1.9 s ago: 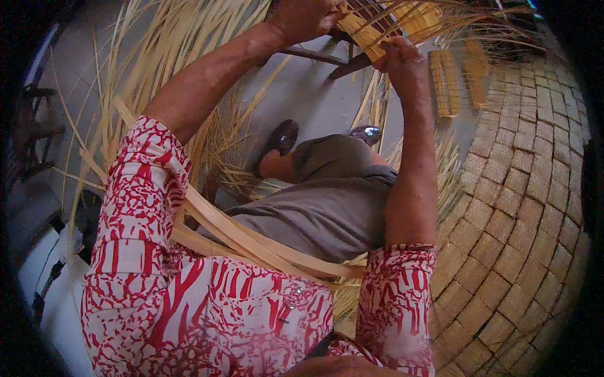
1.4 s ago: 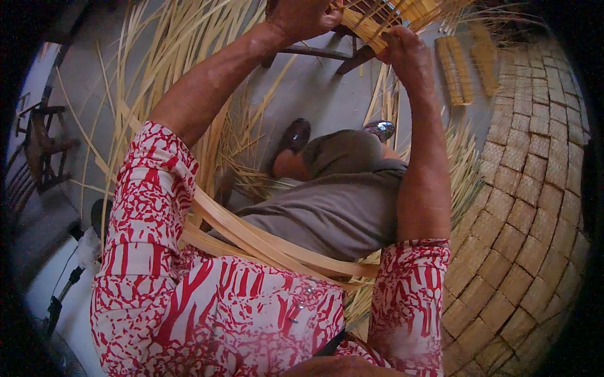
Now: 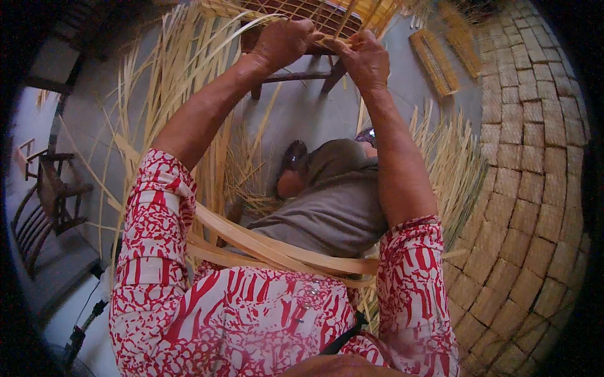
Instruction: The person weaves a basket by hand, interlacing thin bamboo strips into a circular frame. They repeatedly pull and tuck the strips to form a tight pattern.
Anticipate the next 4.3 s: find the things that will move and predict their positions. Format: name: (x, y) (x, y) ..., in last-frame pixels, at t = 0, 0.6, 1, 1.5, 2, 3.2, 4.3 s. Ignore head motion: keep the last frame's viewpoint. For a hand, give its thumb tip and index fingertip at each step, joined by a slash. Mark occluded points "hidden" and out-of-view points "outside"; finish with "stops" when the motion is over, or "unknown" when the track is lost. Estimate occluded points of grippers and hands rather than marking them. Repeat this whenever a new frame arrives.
partly woven bamboo basket: (316, 13) (292, 10) (349, 63) (349, 63) (349, 63) outside outside
wide flat bamboo strip: hidden hidden hidden (259, 201) (286, 168) (314, 27) (301, 17)
left hand: (320, 36)/(308, 36) (304, 83)/(320, 45) (220, 126)/(213, 117) (204, 214)/(211, 201) (233, 169)/(228, 167) (294, 8)/outside (297, 17)/(293, 6)
right hand: (335, 41)/(355, 43) (353, 44)/(369, 38) (365, 81)/(359, 76) (314, 220)/(310, 201) (356, 182)/(358, 167) (359, 30)/(368, 10) (327, 26)/(338, 18)

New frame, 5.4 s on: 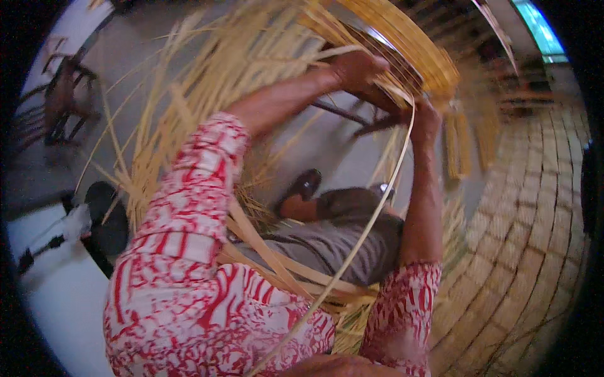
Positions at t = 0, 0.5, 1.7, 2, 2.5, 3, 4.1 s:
partly woven bamboo basket: (385, 45) (401, 66) (376, 64) (371, 67) (379, 80) (374, 69) (384, 79)
wide flat bamboo strip: (387, 83) (394, 82) (350, 75) (343, 82) (329, 79) (321, 73) (323, 69)
left hand: (383, 92)/(384, 74) (384, 77)/(390, 65) (336, 23)/outside outside (320, 19)/(332, 15) (284, 37)/(286, 42) (378, 42)/(378, 53)
right hand: (401, 107)/(410, 104) (410, 105)/(414, 93) (392, 121)/(388, 111) (391, 115)/(388, 108) (358, 109)/(352, 98) (364, 96)/(363, 92) (364, 87)/(361, 88)

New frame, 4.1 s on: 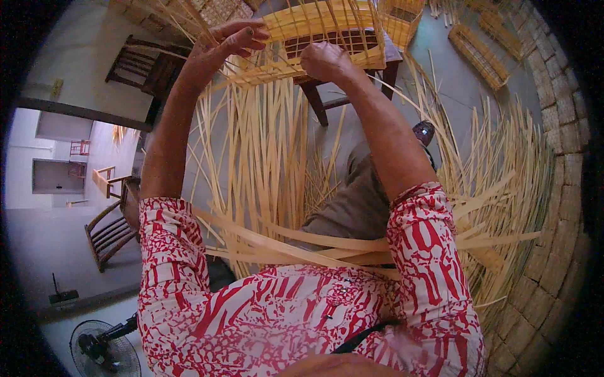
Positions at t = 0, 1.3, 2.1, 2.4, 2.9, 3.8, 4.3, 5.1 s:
partly woven bamboo basket: (310, 42) (299, 36) (299, 34) (298, 38) (295, 38) (305, 38) stops
wide flat bamboo strip: (264, 75) (251, 67) (253, 71) (256, 69) (256, 69) (266, 66) (268, 63) (418, 62)
left hand: (243, 30)/(263, 33) outside outside outside outside outside/(321, 1) (356, 6)/(356, 4) (344, 19)/(356, 8)
right hand: (308, 62)/(310, 64) (310, 55)/(317, 59) (307, 55)/(310, 58) (309, 55)/(314, 58) (304, 57)/(306, 58) (311, 54)/(316, 54) (308, 51)/(307, 49) (507, 119)/(496, 105)

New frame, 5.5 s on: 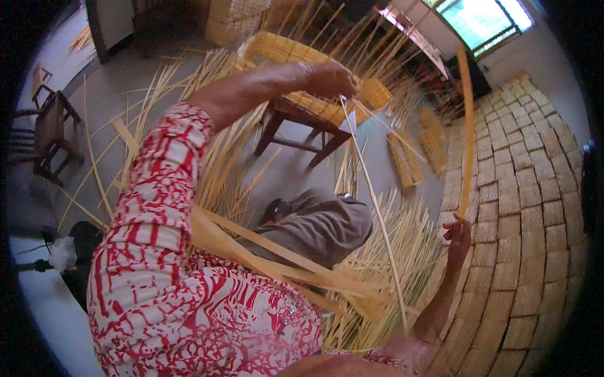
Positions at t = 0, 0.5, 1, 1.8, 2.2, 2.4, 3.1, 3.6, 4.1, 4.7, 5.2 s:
wide flat bamboo strip: (468, 127) (417, 78) (427, 156) (407, 193) (409, 163) (408, 139) (409, 130) (404, 135) (404, 146) (400, 122) (371, 118)
left hand: (341, 96)/(346, 95) (353, 107)/(360, 111) (350, 108)/(371, 114) (364, 114)/(376, 114) (361, 119)/(363, 120) (364, 119)/(368, 119) (360, 115)/(370, 119) (359, 110)/(374, 115) (353, 112)/(371, 119) (365, 116)/(376, 114) outside
right hand: (460, 225)/(456, 215) (442, 179)/(437, 170) (437, 235)/(434, 229) (416, 247)/(415, 240) (412, 237)/(414, 228) (420, 236)/(418, 229) (422, 242)/(421, 231) (445, 230)/(443, 220) (445, 220)/(440, 213) (400, 146)/(396, 133) (383, 142)/(379, 132)

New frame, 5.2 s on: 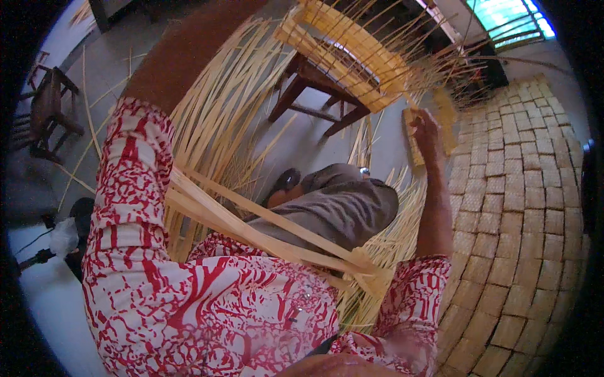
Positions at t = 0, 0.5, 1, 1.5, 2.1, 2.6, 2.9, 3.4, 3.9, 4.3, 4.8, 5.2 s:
partly woven bamboo basket: (344, 55) (346, 62) (347, 70) (351, 70) (353, 72) (359, 73) (366, 78) (350, 69) (338, 80) (330, 90) (334, 88) (338, 82)
wide flat bamboo strip: (406, 94) (403, 95) (395, 102) (397, 104) (397, 105) (394, 105) (396, 106) (361, 96) (346, 109) (329, 111) (337, 108) (337, 99)
left hand: outside (337, 62)/(341, 56) (327, 54)/(329, 44) (336, 64)/(340, 57) (319, 65)/(325, 56) (344, 71)/(344, 53) (342, 72)/(334, 56) (325, 66)/(332, 58) (385, 76)/(387, 66) (382, 80)/(376, 79) (385, 64)/(377, 60) (282, 3)/(283, 13)
right hand: (417, 120)/(414, 110) (422, 126)/(418, 117) (418, 125)/(412, 117) (419, 134)/(412, 121) (416, 135)/(411, 122) (413, 134)/(408, 126) (414, 126)/(419, 116) (400, 119)/(400, 117) (374, 122)/(374, 122) (364, 127)/(366, 127) (376, 124)/(377, 124) (379, 118)/(378, 120)

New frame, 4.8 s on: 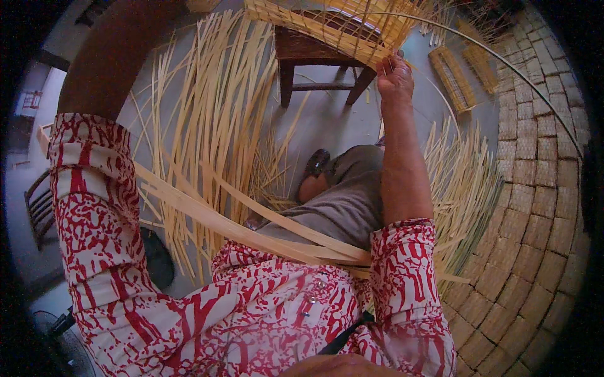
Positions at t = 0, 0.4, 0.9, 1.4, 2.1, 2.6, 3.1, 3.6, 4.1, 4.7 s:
partly woven bamboo basket: (335, 21) (336, 13) (337, 5) (331, 10) (329, 8) (326, 10) (338, 28) (353, 31) (354, 31) (349, 44)
wide flat bamboo strip: (344, 42) (341, 32) (351, 31) hidden hidden hidden hidden hidden hidden hidden
left hand: outside outside (80, 308)/(68, 309) (296, 101)/(308, 81) (293, 29)/(298, 6) (346, 49)/(358, 26) (360, 40)/(357, 29) (339, 37)/(338, 26) (351, 41)/(349, 35) (332, 49)/(328, 47)
right hand: (396, 54)/(397, 53) (398, 47)/(397, 49) (409, 46)/(409, 47) (402, 51)/(401, 52) (405, 61)/(401, 60) (372, 50)/(371, 47) (372, 39)/(365, 43) (362, 43)/(372, 38) (366, 53)/(360, 45) (348, 55)/(357, 58)

